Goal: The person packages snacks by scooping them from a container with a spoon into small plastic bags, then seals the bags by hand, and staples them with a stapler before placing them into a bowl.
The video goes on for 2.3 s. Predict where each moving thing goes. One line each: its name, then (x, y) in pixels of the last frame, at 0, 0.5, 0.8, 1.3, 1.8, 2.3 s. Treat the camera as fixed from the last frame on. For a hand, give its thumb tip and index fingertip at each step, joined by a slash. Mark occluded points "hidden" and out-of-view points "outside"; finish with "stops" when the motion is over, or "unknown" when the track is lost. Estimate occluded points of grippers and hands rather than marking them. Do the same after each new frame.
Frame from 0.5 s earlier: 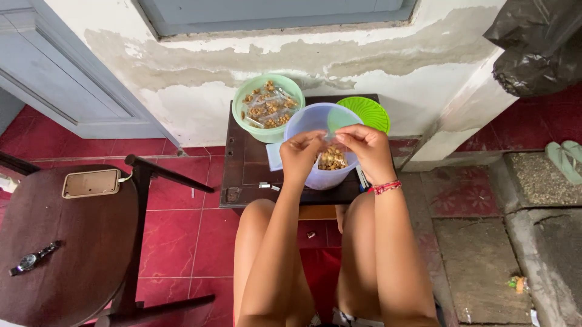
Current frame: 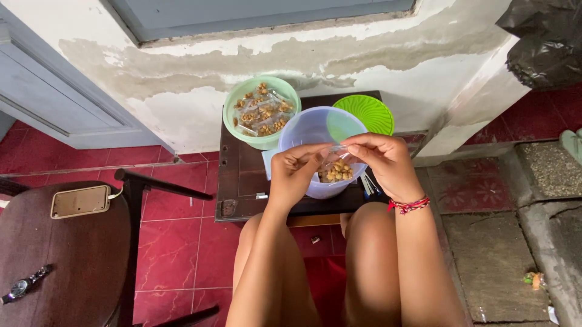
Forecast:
small clear plastic snack bag: (335, 163) (330, 163) (347, 159) (323, 162) (328, 163) (330, 164)
left hand: (330, 152)/(336, 144) (322, 148)/(327, 143) (337, 147)/(344, 141) (308, 151)/(313, 139) (313, 155)/(317, 145) (313, 158)/(322, 150)
right hand: (351, 146)/(345, 140) (343, 147)/(339, 141) (361, 141)/(358, 135) (332, 147)/(328, 138) (337, 150)/(334, 140) (340, 151)/(337, 146)

